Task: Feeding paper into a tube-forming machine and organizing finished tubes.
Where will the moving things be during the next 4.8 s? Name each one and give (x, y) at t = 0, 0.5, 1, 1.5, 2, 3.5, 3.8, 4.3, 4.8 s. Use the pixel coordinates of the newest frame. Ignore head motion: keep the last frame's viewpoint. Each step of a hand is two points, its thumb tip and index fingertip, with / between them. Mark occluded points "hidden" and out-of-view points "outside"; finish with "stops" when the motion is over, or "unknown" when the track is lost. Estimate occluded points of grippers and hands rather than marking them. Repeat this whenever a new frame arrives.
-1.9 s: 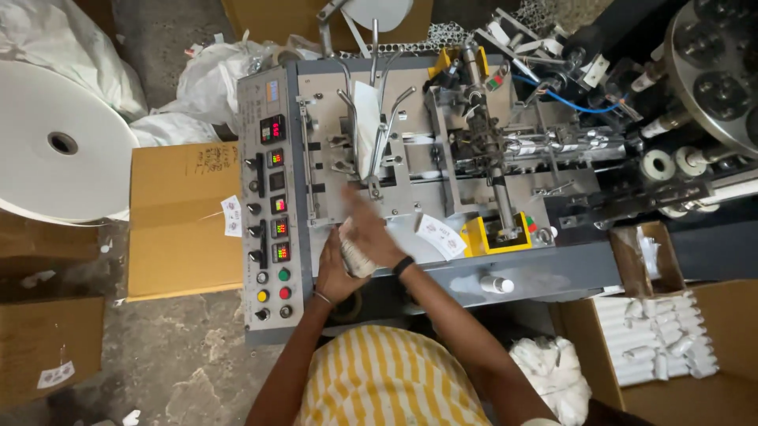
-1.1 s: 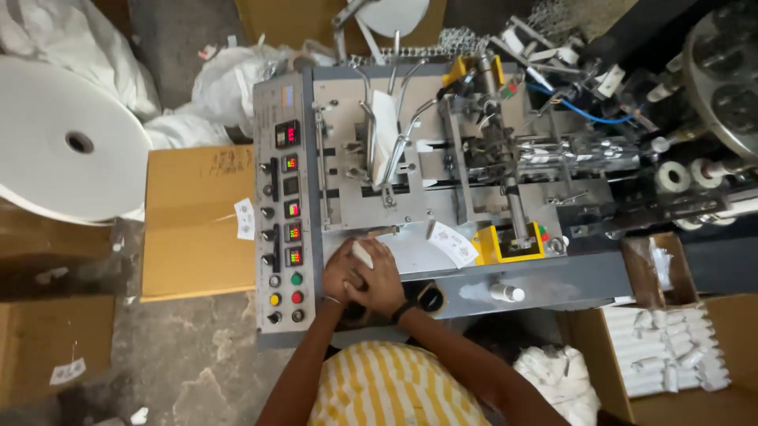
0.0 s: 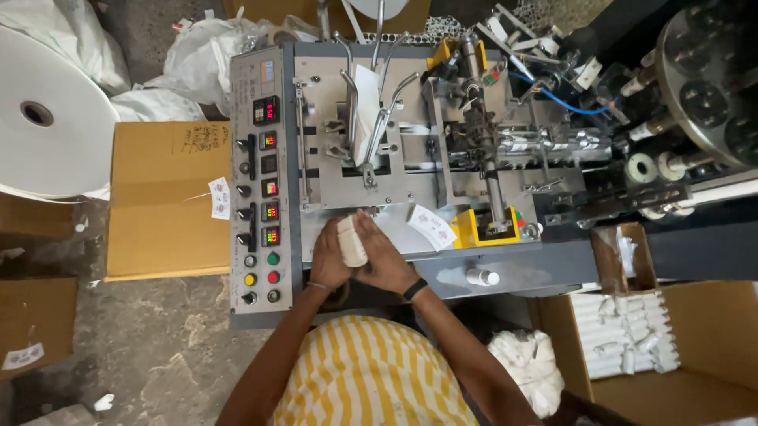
thick stack of white paper blanks: (351, 241) (343, 241) (363, 253) (369, 244) (342, 220) (395, 48) (367, 78) (369, 95) (367, 83)
left hand: (363, 263)/(342, 221) (358, 257)/(333, 218) (351, 267)/(340, 224) (359, 281)/(346, 238) (356, 218)/(344, 204) (335, 139)/(292, 88) (318, 147)/(307, 132) (338, 85)/(344, 71) (337, 78)/(355, 46)
right hand: (357, 268)/(362, 216) (327, 227)/(325, 202) (374, 268)/(375, 225) (384, 261)/(379, 208) (331, 176)/(330, 175) (402, 121)/(428, 75) (384, 120)/(381, 93) (377, 150)/(384, 139) (390, 123)/(390, 114)

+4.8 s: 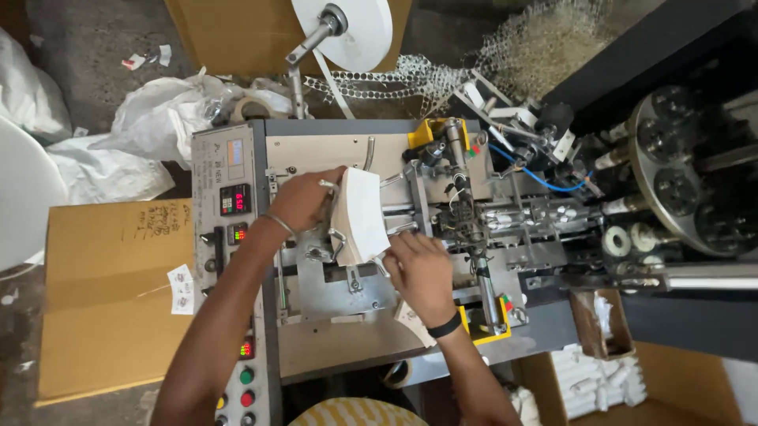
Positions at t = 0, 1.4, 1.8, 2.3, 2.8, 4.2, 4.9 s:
thin stack of printed paper blanks: (411, 322) (411, 322) (411, 322) (421, 331) (427, 341) stops
small bunch of printed paper blanks: hidden (386, 420) (371, 425) (366, 372) (398, 391) (382, 412) (360, 379)
left hand: (326, 199)/(345, 165) (346, 343)/(368, 361) (319, 335)/(339, 366) (341, 378)/(352, 362) (374, 342)/(381, 337) (378, 383)/(381, 399) (343, 381)/(348, 365)
right hand: (389, 262)/(389, 254) outside/(382, 408) (374, 417)/(373, 410) (418, 356)/(425, 342) (401, 408)/(409, 376) (351, 422)/(348, 392) (385, 370)/(394, 347)

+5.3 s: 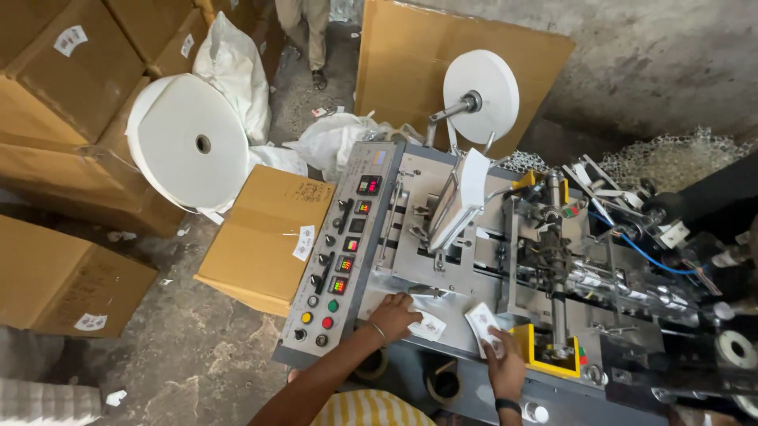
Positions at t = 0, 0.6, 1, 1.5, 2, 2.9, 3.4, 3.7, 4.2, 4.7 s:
thin stack of printed paper blanks: (484, 328) (475, 340) (475, 340) (461, 320) (468, 324) (479, 328) (491, 326) (475, 328) (446, 302) (448, 285)
left hand: (410, 332)/(422, 319) (433, 250)/(442, 275) (431, 299)/(424, 294) (411, 331)/(428, 324) (408, 334)/(419, 324) (408, 334)/(419, 324) (410, 335)/(421, 324) (435, 325)/(438, 307) (416, 256)/(432, 277) (418, 241)/(438, 275)
right hand: (485, 345)/(493, 329) (432, 326)/(442, 303) (429, 329)/(433, 309) (442, 345)/(449, 324) (457, 347)/(475, 326) (472, 351)/(489, 330) (482, 346)/(499, 333) (475, 346)/(482, 333) (423, 336)/(438, 297) (435, 315)/(439, 292)

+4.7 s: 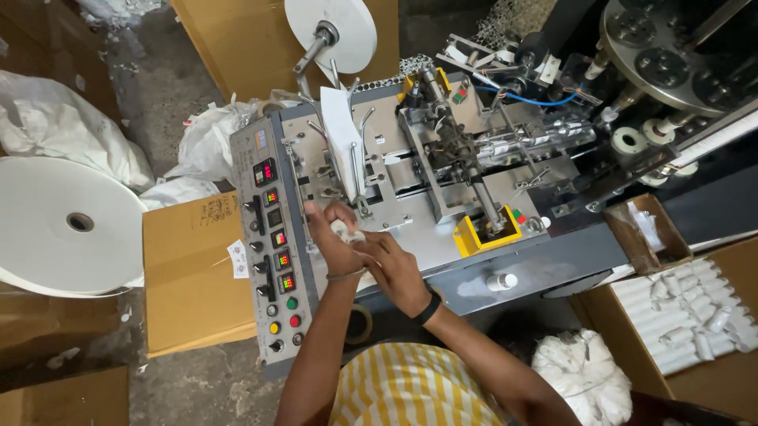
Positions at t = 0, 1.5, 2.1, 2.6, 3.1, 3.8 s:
thin stack of printed paper blanks: (346, 234) (379, 290) (391, 273) (399, 269) (386, 254) (367, 253)
left hand: (303, 207)/(345, 226) (384, 308)/(376, 304) (393, 295)/(386, 284) (407, 292)/(394, 282) (376, 274)/(367, 261) (358, 274)/(339, 248)
right hand: (366, 262)/(355, 240) (370, 285)/(367, 260) (398, 235)/(391, 257) (406, 223)/(393, 253) (412, 226)/(397, 244) (383, 260)/(392, 229)

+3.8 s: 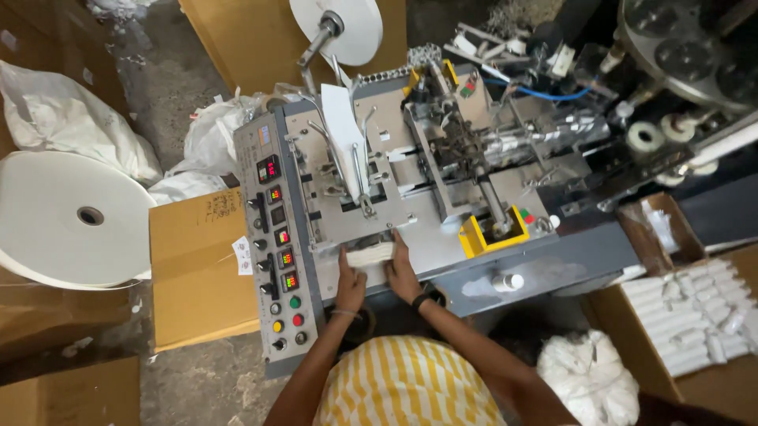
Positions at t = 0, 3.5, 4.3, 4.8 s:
long tube of nested white paper cups: hidden (587, 299) outside (628, 239)
left hand: (362, 275)/(343, 249) (617, 216)/(561, 164) (747, 324)/(721, 272) (639, 204)/(604, 194)
right hand: (387, 262)/(397, 230) (635, 386)/(610, 350) outside (662, 158)/(669, 149)

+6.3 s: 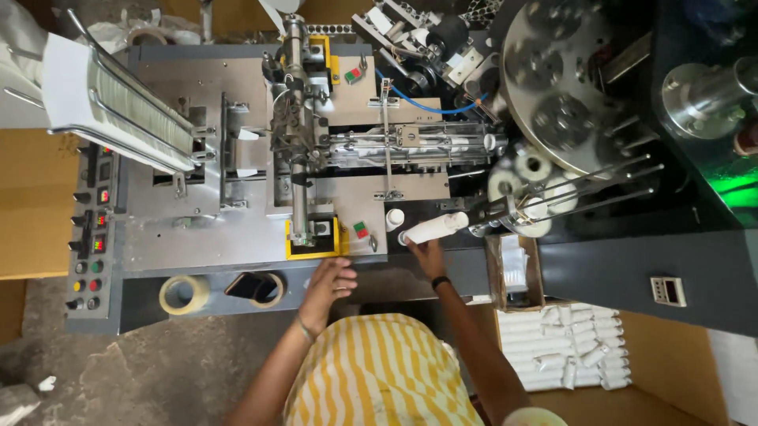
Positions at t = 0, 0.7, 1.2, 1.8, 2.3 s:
long tube of nested white paper cups: (434, 230) (398, 233) (401, 226) (399, 231) (423, 225)
left hand: (338, 265)/(348, 264) (318, 279)/(326, 279) (332, 274)/(340, 277) (319, 297)/(327, 298) (318, 338)/(325, 334)
right hand: (408, 239)/(419, 225) (391, 235)/(401, 224) (392, 231)/(404, 213) (388, 237)/(398, 218) (407, 236)/(408, 225)

